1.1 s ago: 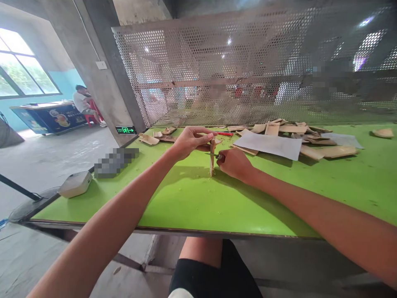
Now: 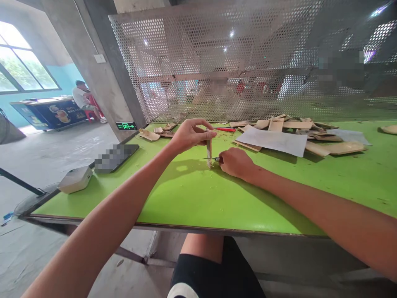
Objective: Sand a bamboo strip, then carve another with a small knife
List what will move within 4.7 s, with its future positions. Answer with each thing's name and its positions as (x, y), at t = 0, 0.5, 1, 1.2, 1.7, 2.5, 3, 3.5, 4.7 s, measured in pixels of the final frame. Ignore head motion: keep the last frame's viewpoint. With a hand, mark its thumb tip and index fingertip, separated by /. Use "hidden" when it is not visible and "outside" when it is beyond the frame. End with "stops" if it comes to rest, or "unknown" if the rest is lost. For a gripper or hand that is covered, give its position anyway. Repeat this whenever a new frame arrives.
short flat bamboo strip: (209, 150) (206, 149) (206, 148) (205, 148) (211, 152) (208, 149) (204, 146) (203, 146) (199, 150)
small knife with dark red handle: (218, 160) (217, 159) (218, 161) (218, 163) (218, 148) (215, 158) (213, 159) (213, 161) (220, 148)
left hand: (218, 134)/(214, 133) (209, 130)/(206, 128) (207, 130)/(208, 125) (207, 129)/(207, 124) (219, 136)/(220, 127) (212, 132)/(215, 126) (203, 129)/(208, 125) (198, 127)/(204, 124) (198, 126)/(205, 127)
right hand: (222, 162)/(222, 164) (221, 161)/(223, 163) (223, 163)/(224, 164) (224, 163)/(225, 164) (221, 150)/(223, 153) (218, 160)/(220, 162) (217, 162)/(219, 163) (222, 163)/(220, 163) (220, 155)/(221, 153)

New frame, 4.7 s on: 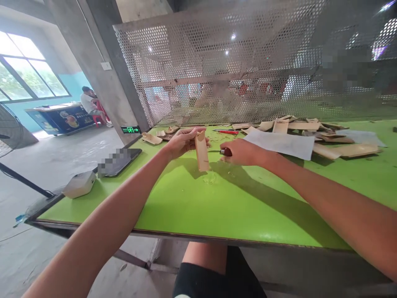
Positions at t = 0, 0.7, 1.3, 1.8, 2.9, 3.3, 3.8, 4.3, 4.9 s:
short flat bamboo strip: (202, 153) (201, 155) (199, 153) (200, 155) (201, 151) (203, 152) (205, 149) (212, 152) (213, 153)
small knife with dark red handle: (223, 151) (225, 139) (225, 140) (223, 141) (219, 142) (225, 139) (230, 134) (230, 139) (230, 139)
left hand: (200, 129)/(207, 130) (201, 127)/(209, 136) (200, 124)/(207, 135) (203, 124)/(213, 133) (202, 124)/(210, 132) (203, 126)/(211, 131) (203, 126)/(210, 129) (213, 131)/(216, 128) (216, 135)/(220, 131)
right hand: (222, 159)/(224, 157) (225, 145)/(225, 143) (224, 145)/(225, 144) (223, 146)/(222, 144) (221, 145)/(217, 141) (225, 142)/(221, 139) (225, 140)/(229, 142) (212, 140)/(220, 142) (215, 143)/(221, 143)

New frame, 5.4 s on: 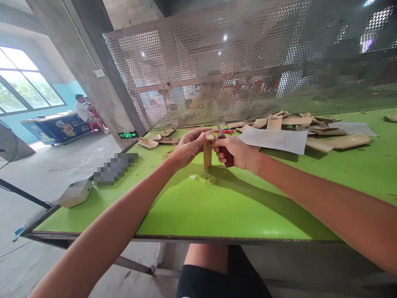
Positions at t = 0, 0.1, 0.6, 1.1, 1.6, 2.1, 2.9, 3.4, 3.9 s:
small knife with dark red handle: (222, 139) (222, 139) (228, 136) (225, 137) (223, 139) (223, 140) (231, 127) (211, 159) (213, 154)
left hand: (207, 134)/(213, 131) (208, 134)/(213, 131) (203, 131)/(207, 129) (209, 136)/(212, 130) (209, 136)/(213, 131) (207, 134)/(212, 130) (198, 128)/(203, 129) (197, 127)/(200, 130) (198, 128)/(200, 131)
right hand: (208, 145)/(215, 145) (208, 145)/(214, 145) (213, 143)/(219, 141) (208, 143)/(215, 142) (207, 143)/(215, 144) (208, 145)/(214, 145) (223, 136)/(228, 138) (205, 169)/(213, 168) (210, 161)/(215, 161)

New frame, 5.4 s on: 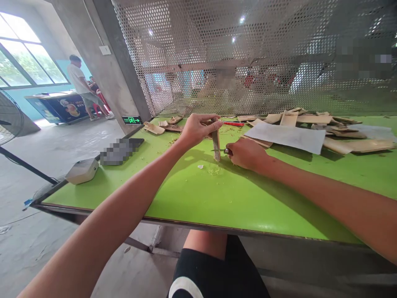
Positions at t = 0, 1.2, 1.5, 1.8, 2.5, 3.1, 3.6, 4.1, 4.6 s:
small knife with dark red handle: (226, 151) (224, 153) (224, 154) (224, 154) (225, 156) (231, 141) (231, 132) stops
left hand: (225, 124)/(223, 120) (219, 120)/(215, 121) (218, 121)/(214, 122) (217, 120)/(213, 121) (212, 120)/(209, 122) (223, 113)/(222, 121) (229, 120)/(227, 124) stops
right hand: (229, 152)/(231, 153) (228, 156)/(230, 159) (229, 157)/(230, 159) (228, 157)/(230, 159) (232, 159)/(232, 160) (234, 143)/(235, 145) (233, 133)/(235, 135) (232, 132)/(235, 135) (231, 135)/(234, 138)

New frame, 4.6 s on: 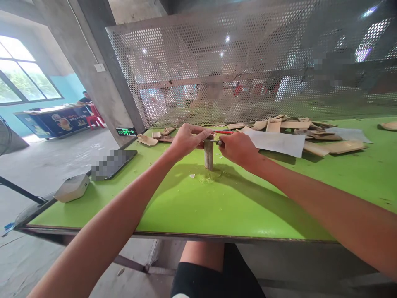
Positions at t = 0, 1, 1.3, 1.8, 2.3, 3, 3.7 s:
small knife with dark red handle: (220, 142) (219, 148) (219, 148) (219, 149) (220, 156) (220, 155) (221, 152)
left hand: (214, 131)/(215, 135) (215, 131)/(215, 136) (215, 131)/(215, 136) (214, 131)/(215, 136) (216, 132)/(214, 137) (217, 142)/(214, 137) (217, 137)/(213, 137)
right hand: (221, 144)/(224, 146) (220, 148)/(222, 151) (220, 149)/(222, 152) (220, 150)/(223, 153) (223, 157)/(224, 159) (221, 155)/(224, 157) (222, 152)/(225, 153)

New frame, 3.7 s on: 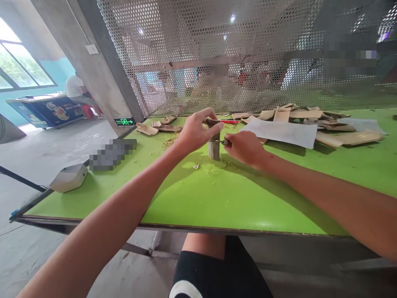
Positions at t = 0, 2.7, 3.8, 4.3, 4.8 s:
short flat bamboo strip: (214, 143) (207, 138) (202, 137) stops
small knife with dark red handle: (225, 142) (221, 148) (220, 151) stops
left hand: (223, 125)/(218, 125) (209, 119)/(202, 120) (202, 119)/(195, 121) stops
right hand: (226, 142)/(228, 143) (225, 151)/(227, 153) (227, 153)/(228, 155) (229, 154)/(227, 155) (230, 155)/(229, 156)

